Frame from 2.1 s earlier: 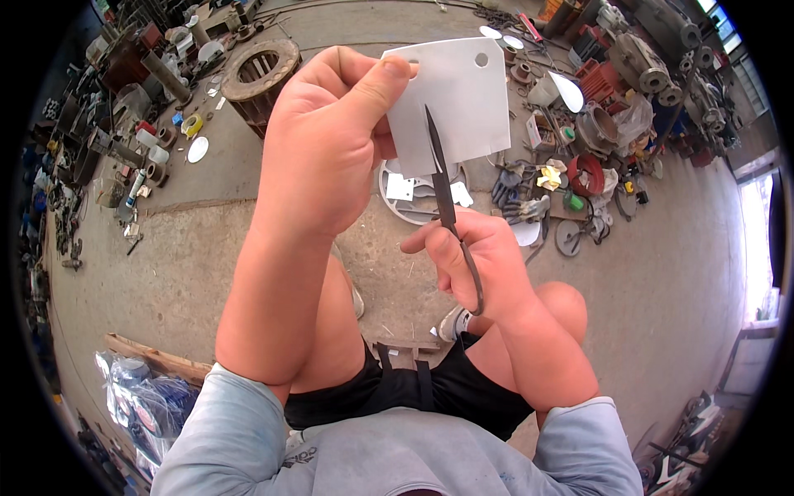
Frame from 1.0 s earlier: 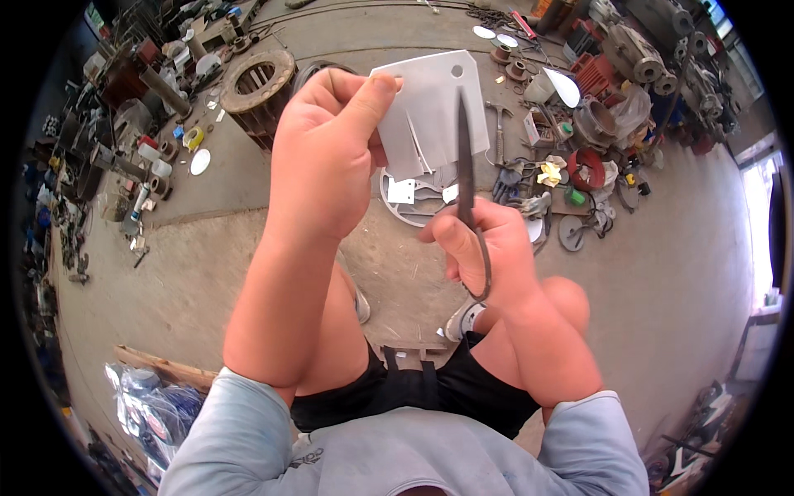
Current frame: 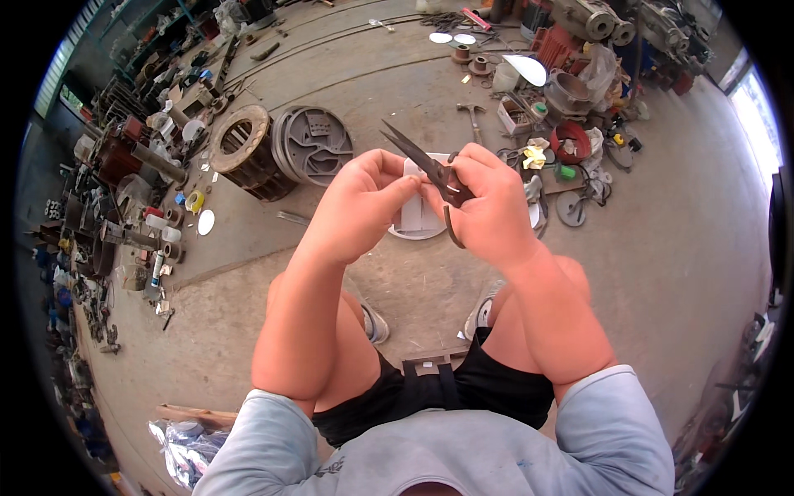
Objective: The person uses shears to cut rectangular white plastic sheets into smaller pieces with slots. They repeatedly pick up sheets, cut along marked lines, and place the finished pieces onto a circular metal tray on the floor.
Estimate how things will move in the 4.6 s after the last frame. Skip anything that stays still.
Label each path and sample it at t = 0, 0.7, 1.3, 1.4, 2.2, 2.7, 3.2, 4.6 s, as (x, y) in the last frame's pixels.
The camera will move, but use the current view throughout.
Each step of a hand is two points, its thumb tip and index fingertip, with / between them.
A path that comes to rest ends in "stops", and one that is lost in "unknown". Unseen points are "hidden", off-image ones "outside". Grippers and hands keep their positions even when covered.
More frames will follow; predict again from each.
white plastic sheet with two holes: (418, 198) (445, 215) (331, 125) (332, 124) (341, 120) (353, 123) (359, 124) (313, 122)
dark metal shears: (443, 180) (479, 177) (425, 226) (410, 234) (408, 217) (412, 215) (409, 207) (404, 225)
left hand: (415, 182)/(417, 175) (436, 217)/(427, 206) (316, 132)/(316, 123) (318, 132)/(319, 123) (344, 147)/(339, 129) (355, 161)/(348, 135) (362, 165)/(353, 134) (296, 134)/(312, 120)
right hand: (430, 195)/(444, 182) (474, 162)/(483, 167) (395, 270)/(408, 256) (385, 272)/(400, 263) (381, 242)/(400, 260) (384, 234)/(399, 250) (380, 233)/(395, 243) (379, 247)/(403, 269)

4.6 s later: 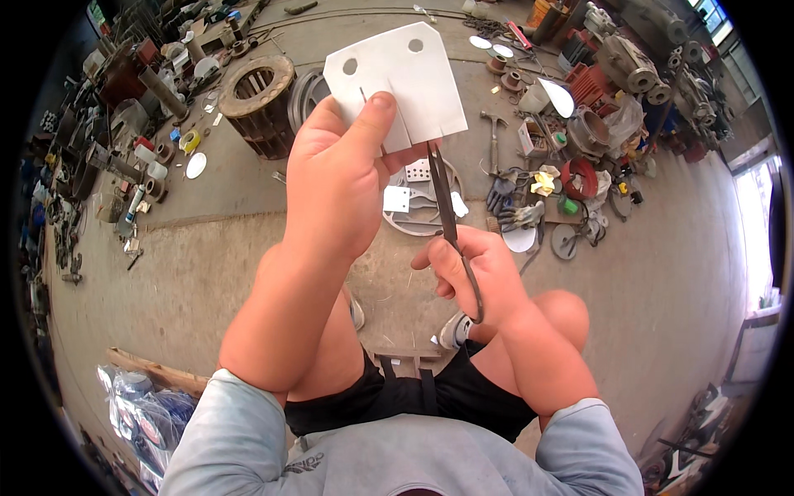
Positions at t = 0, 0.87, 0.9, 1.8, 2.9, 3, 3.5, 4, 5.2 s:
white plastic sheet with two holes: (397, 87) (400, 91) (399, 90) (399, 93) (415, 97) (414, 97) (418, 105) (436, 116) (471, 179)
dark metal shears: (449, 227) (442, 222) (442, 222) (441, 225) (443, 217) (442, 217) (442, 212) (450, 205) (554, 168)
left hand: (376, 93)/(393, 83) (385, 94)/(396, 83) (386, 94)/(396, 83) (387, 98)/(396, 89) (405, 103)/(414, 91) (405, 105)/(414, 93) (410, 112)/(418, 102) (429, 120)/(434, 110) (460, 192)/(457, 170)
right hand: (423, 246)/(431, 272) (413, 239)/(434, 270) (413, 238)/(434, 269) (412, 242)/(430, 266) (419, 234)/(414, 253) (421, 231)/(414, 253) (417, 232)/(427, 253) (425, 223)/(430, 248) (515, 173)/(520, 174)

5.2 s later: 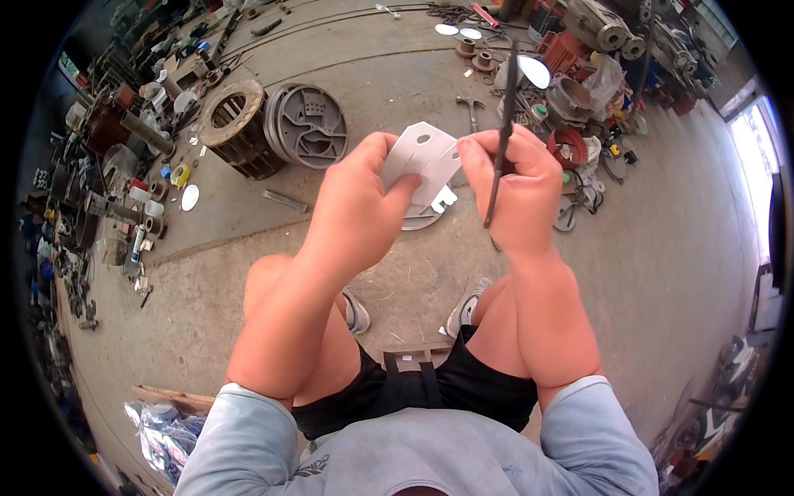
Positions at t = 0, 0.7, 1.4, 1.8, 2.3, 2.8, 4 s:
white plastic sheet with two holes: (423, 164) (435, 166) (327, 96) (320, 97) (316, 100) (320, 98) (348, 109)
dark metal shears: (504, 136) (480, 156) (421, 217) (406, 217) (406, 201) (409, 198) (414, 185)
left hand: (413, 178)/(408, 158) (436, 188)/(421, 151) (343, 100)/(325, 86) (336, 103)/(316, 83) (341, 114)/(311, 88) (349, 121)/(323, 93) (375, 134)/(344, 101)
right hand: (462, 149)/(470, 149) (462, 163)/(475, 161) (386, 256)/(398, 237) (376, 242)/(391, 248) (381, 219)/(388, 244) (381, 219)/(390, 233) (377, 209)/(396, 225)

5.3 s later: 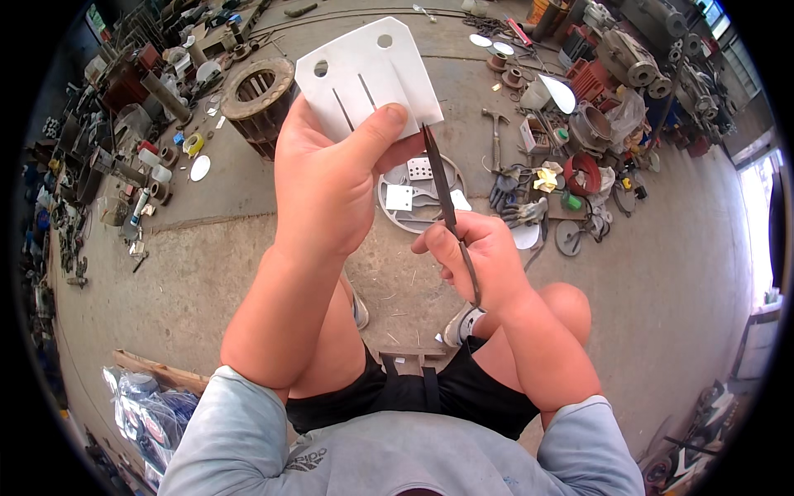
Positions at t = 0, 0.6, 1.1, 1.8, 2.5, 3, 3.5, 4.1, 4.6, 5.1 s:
white plastic sheet with two holes: (368, 83) (369, 85) (368, 84) (385, 92) (389, 96) (402, 104) (411, 114) (417, 120) (458, 174) (468, 188)
dark metal shears: (448, 212) (445, 211) (444, 212) (444, 206) (445, 202) (453, 197) (458, 194) (521, 181) (559, 168) (528, 189)
left hand: (390, 103)/(375, 75) (390, 103)/(371, 76) (390, 104)/(375, 77) (405, 110)/(389, 84) (412, 118)/(395, 91) (422, 128)/(404, 98) (433, 137)/(415, 104) (438, 143)/(413, 105) (459, 201)/(451, 155) (481, 207)/(464, 161)
right hand: (425, 229)/(425, 251) (417, 228)/(436, 258) (416, 234)/(436, 259) (422, 226)/(423, 248) (426, 219)/(419, 244) (425, 218)/(428, 239) (437, 213)/(426, 231) (456, 199)/(470, 198) (510, 174)/(518, 168) (500, 194)/(509, 183)

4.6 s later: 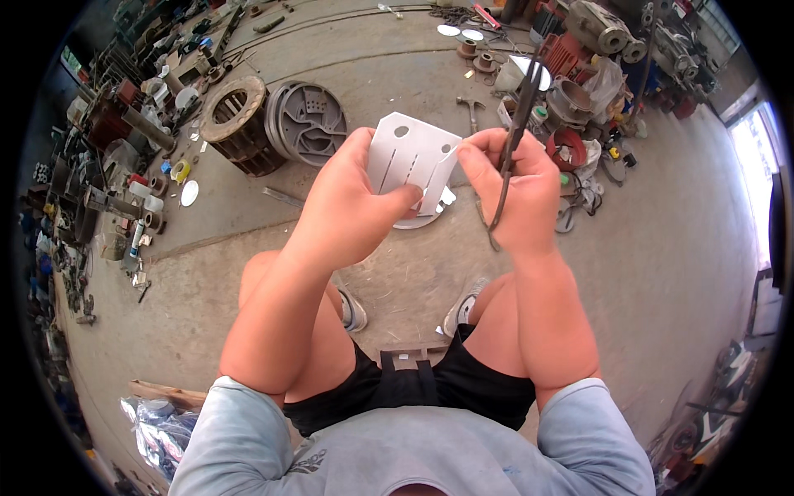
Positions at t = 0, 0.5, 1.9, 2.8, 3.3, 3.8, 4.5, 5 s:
white plastic sheet with two holes: (412, 164) (424, 175) (371, 181) (385, 192) (387, 194) (386, 196) (384, 190) (394, 145)
dark metal shears: (512, 141) (484, 167) (451, 236) (446, 231) (447, 231) (448, 232) (449, 218) (492, 146)
left hand: (415, 190)/(403, 146) (440, 192)/(419, 150) (361, 147)/(376, 155) (382, 165)/(387, 171) (382, 167)/(388, 175) (385, 167)/(391, 175) (378, 155)/(392, 164) (366, 130)/(395, 126)
right hand: (460, 155)/(469, 148) (455, 177)/(463, 164) (442, 269)/(479, 268) (437, 259)/(490, 258) (439, 261)/(487, 260) (439, 262)/(489, 258) (440, 251)/(478, 255) (442, 171)/(443, 179)

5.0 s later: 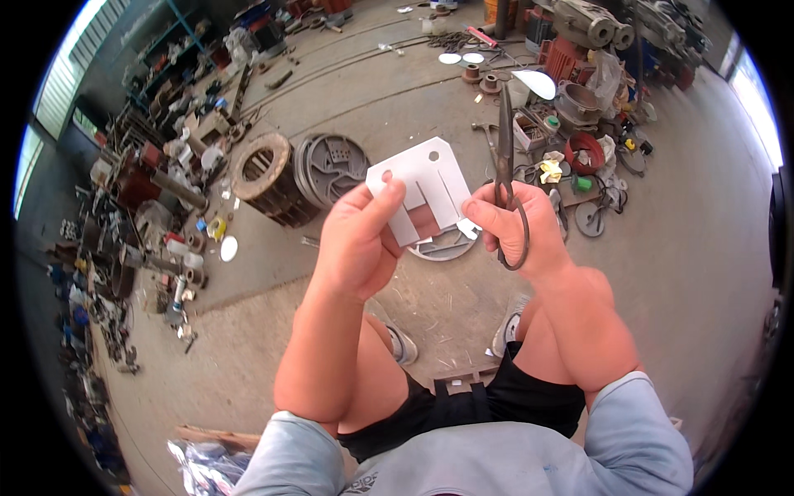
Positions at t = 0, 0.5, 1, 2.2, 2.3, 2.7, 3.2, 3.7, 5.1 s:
white plastic sheet with two holes: (419, 188) (371, 174) (376, 175) (358, 172) (364, 161) (380, 163) (380, 168) (378, 168) (350, 158)
dark metal shears: (505, 174) (475, 216) (466, 222) (455, 228) (456, 228) (446, 242) (443, 241) (444, 242) (448, 265)
left hand: (393, 180)/(418, 171) (350, 182)/(373, 156) (349, 183)/(370, 154) (338, 182)/(353, 154) (337, 181)/(353, 154) (324, 178)/(354, 152) (349, 182)/(379, 160) (346, 181)/(379, 156) (320, 164)/(356, 147)
right hand: (465, 205)/(468, 211) (448, 242)/(470, 242) (442, 250)/(479, 254) (433, 257)/(476, 255) (433, 257)/(476, 256) (426, 271)/(465, 264) (421, 268)/(463, 264) (421, 267)/(463, 265) (427, 285)/(472, 290)

